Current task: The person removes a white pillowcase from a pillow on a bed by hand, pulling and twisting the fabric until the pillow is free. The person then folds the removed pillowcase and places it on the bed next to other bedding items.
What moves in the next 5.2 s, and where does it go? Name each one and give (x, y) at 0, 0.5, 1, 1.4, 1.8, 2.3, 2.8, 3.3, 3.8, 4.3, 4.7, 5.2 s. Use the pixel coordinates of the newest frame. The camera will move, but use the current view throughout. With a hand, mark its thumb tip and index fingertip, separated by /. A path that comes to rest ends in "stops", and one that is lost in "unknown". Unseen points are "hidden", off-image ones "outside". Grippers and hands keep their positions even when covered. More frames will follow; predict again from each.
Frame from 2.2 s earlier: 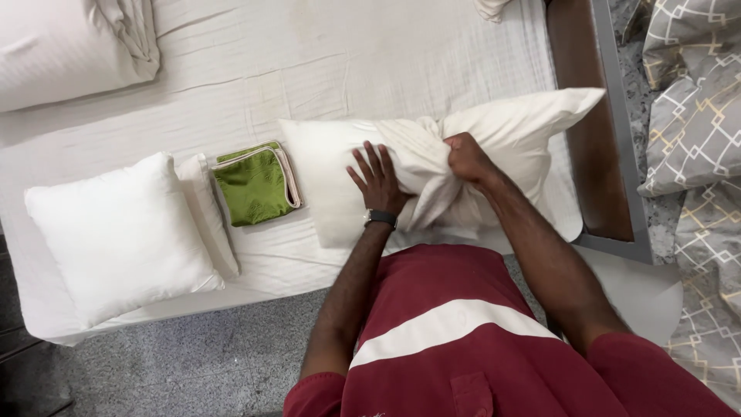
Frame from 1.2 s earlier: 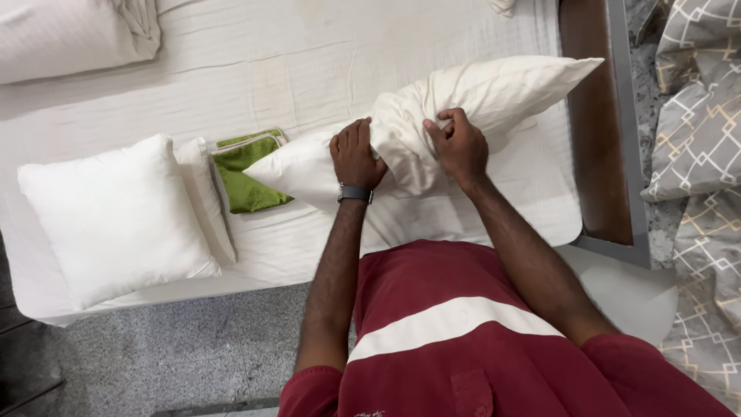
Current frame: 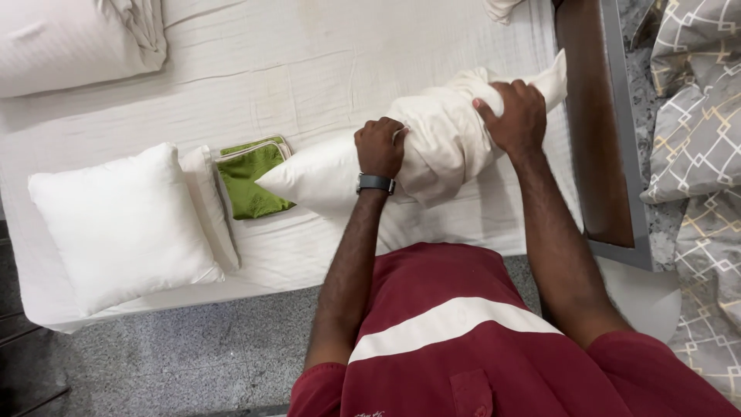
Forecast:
white rectangular pillow: (382, 156) (408, 193) (419, 207) (398, 200) (391, 155) (383, 138) (378, 125) (377, 113) (379, 96) (364, 119) (368, 127) (387, 137)
off-white pillowcase: (463, 127) (479, 161) (483, 185) (467, 177) (484, 121) (452, 109) (433, 96) (434, 87) (435, 129) (390, 171) (390, 179) (392, 194)
left hand: (406, 129)/(402, 130) (459, 180)/(450, 179) (346, 198)/(327, 218) (322, 176)/(303, 180) (316, 159)/(281, 146) (361, 175)/(332, 155) (390, 211)/(381, 196) (383, 211)/(364, 203) (370, 111)/(347, 84) (370, 179)/(358, 159) (361, 191)/(359, 189) (375, 241)/(370, 242)
right hand: (474, 103)/(493, 86) (491, 158)/(508, 161) (487, 153)/(520, 146) (515, 136)/(521, 142) (519, 139)/(526, 135) (414, 175)/(429, 160) (439, 146)/(444, 133) (465, 125)/(472, 122) (394, 199)/(401, 201) (440, 158)/(437, 137) (439, 177)/(438, 172) (453, 228)/(455, 225)

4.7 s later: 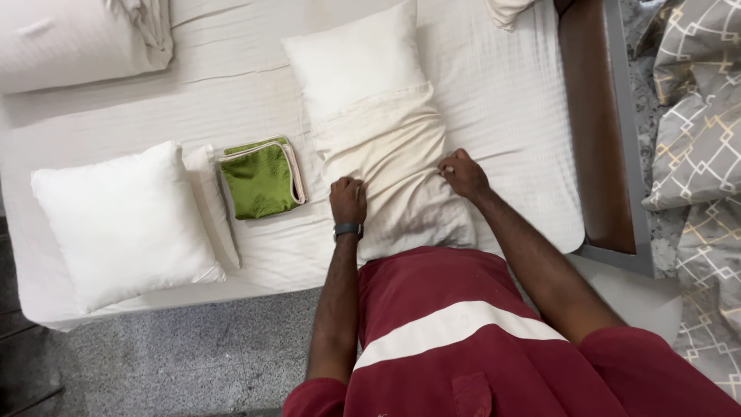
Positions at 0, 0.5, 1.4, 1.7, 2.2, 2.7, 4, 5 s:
white rectangular pillow: (373, 122) (391, 132) (392, 133) (394, 131) (393, 132) (391, 130) (388, 135) (355, 104)
off-white pillowcase: (394, 174) (396, 189) (403, 189) (403, 190) (399, 189) (401, 203) (394, 197) (412, 139)
left hand: (365, 185)/(363, 183) (379, 235)/(373, 236) (373, 197)/(365, 191) (375, 213)/(371, 213) (359, 198)/(359, 193) (365, 230)/(366, 231) (341, 242)/(339, 244) (440, 210)/(427, 214)
right hand: (442, 172)/(442, 167) (456, 223)/(457, 221) (444, 169)/(445, 170) (451, 178)/(450, 177) (420, 169)/(418, 168) (433, 202)/(433, 200) (466, 221)/(465, 221) (454, 180)/(446, 185)

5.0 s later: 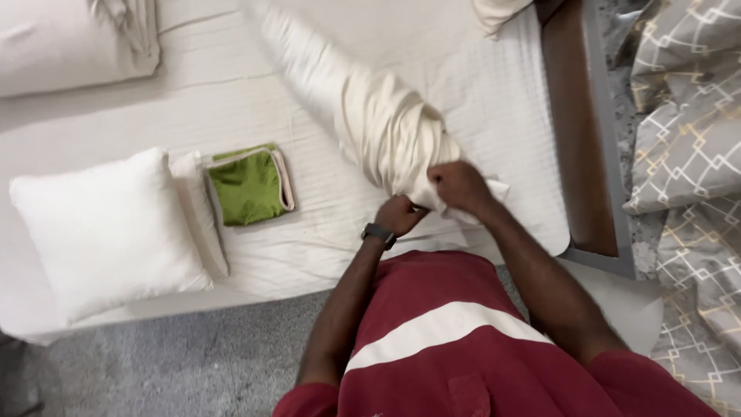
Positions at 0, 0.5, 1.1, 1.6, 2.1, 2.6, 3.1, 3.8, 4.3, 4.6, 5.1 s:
white rectangular pillow: (347, 104) (329, 134) (331, 146) (333, 143) (331, 148) (337, 77) (330, 114) (327, 137) (331, 138) stops
off-white pillowcase: (403, 141) (405, 188) (396, 174) (403, 183) (400, 181) (406, 126) (407, 159) (407, 160) (412, 164) (411, 170) (405, 169)
left hand: (428, 212)/(416, 217) (363, 180)/(353, 172) (424, 212)/(416, 210) (369, 196)/(314, 179) (376, 206)/(316, 187) (357, 149)/(353, 135) (359, 151)/(353, 151) (363, 213)/(358, 215) (376, 190)/(363, 164) (376, 189)/(357, 160) (399, 187)/(387, 181)
right hand: (444, 182)/(436, 188) (396, 166)/(381, 151) (430, 188)/(429, 191) (428, 150)/(435, 130) (432, 141)/(432, 148) (410, 201)/(407, 205) (389, 138)/(385, 126) (395, 188)/(382, 183) (410, 173)/(405, 174) (442, 197)/(433, 193) (435, 152)/(441, 138)

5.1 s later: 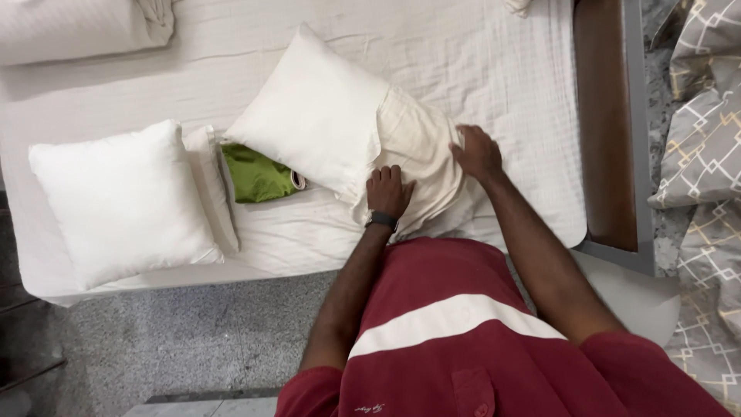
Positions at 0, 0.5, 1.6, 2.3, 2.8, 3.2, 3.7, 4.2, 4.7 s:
white rectangular pillow: (345, 130) (346, 132) (365, 82) (392, 61) (390, 75) (386, 82) (355, 103) (336, 115) (339, 88)
off-white pillowcase: (417, 162) (424, 173) (419, 153) (415, 150) (416, 159) (417, 173) (387, 190) (376, 182) (392, 125)
left hand: (410, 181)/(398, 174) (426, 204)/(425, 202) (407, 186)/(397, 183) (396, 139)/(389, 141) (408, 174)/(400, 176) (404, 172)/(400, 168) (344, 194)/(332, 180) (332, 214)/(313, 209) (388, 178)/(358, 166)
right hand: (448, 144)/(455, 130) (481, 168)/(484, 171) (415, 172)/(432, 185) (417, 122)/(418, 115) (435, 156)/(431, 150) (452, 193)/(442, 177) (418, 197)/(420, 198) (427, 170)/(429, 173) (453, 130)/(438, 129)

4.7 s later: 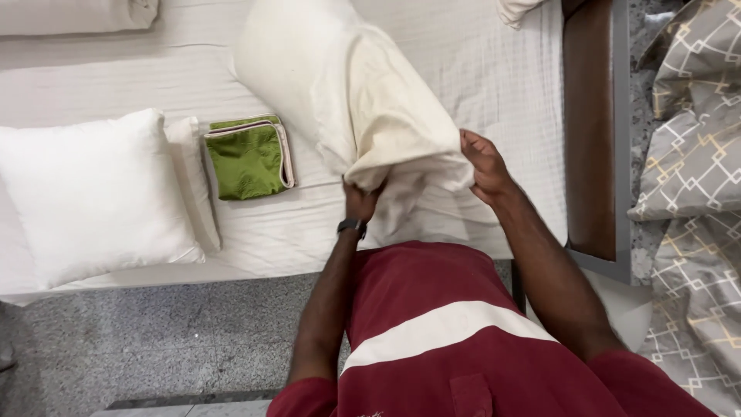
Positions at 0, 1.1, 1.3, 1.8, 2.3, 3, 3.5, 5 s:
white rectangular pillow: (342, 87) (300, 80) (310, 85) (302, 86) (313, 116) (294, 146) (342, 125) (398, 126)
off-white pillowcase: (394, 127) (380, 136) (389, 137) (390, 140) (398, 166) (384, 172) (416, 157) (475, 181)
left hand: (385, 181)/(353, 167) (373, 150)/(367, 155) (406, 156)/(399, 160) (410, 152)/(395, 147) (387, 161)/(341, 132) (361, 187)/(361, 184) (431, 198)/(417, 159) (433, 181)/(425, 180)
right hand: (459, 137)/(442, 135) (410, 148)/(404, 134) (428, 139)/(424, 133) (427, 154)/(428, 158) (435, 197)/(444, 205) (397, 162)/(395, 150) (469, 147)/(463, 137) (476, 143)/(485, 165)

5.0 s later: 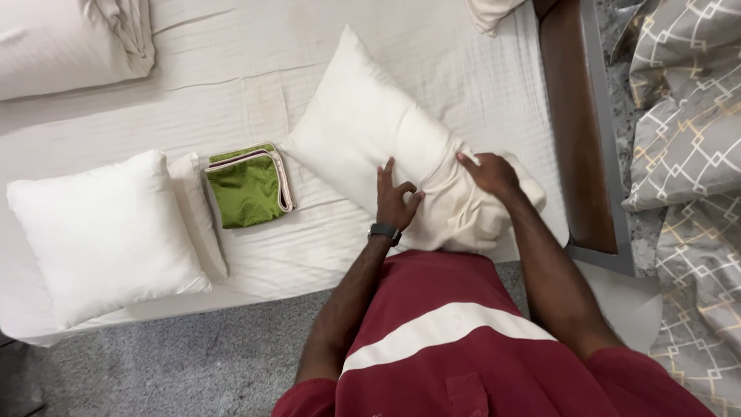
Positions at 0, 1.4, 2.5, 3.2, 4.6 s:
white rectangular pillow: (382, 145) (359, 100) (384, 81) (402, 93) (382, 105)
off-white pillowcase: (463, 191) (387, 163) (401, 139) (419, 168) (403, 179)
left hand: (421, 195)/(414, 194) (384, 186)/(378, 180) (419, 191)/(410, 149) (449, 222)/(440, 219) (402, 210)/(396, 209)
right hand: (460, 154)/(473, 174) (405, 218)/(408, 217) (429, 224)/(427, 219) (447, 153)/(460, 157) (426, 190)/(424, 184)

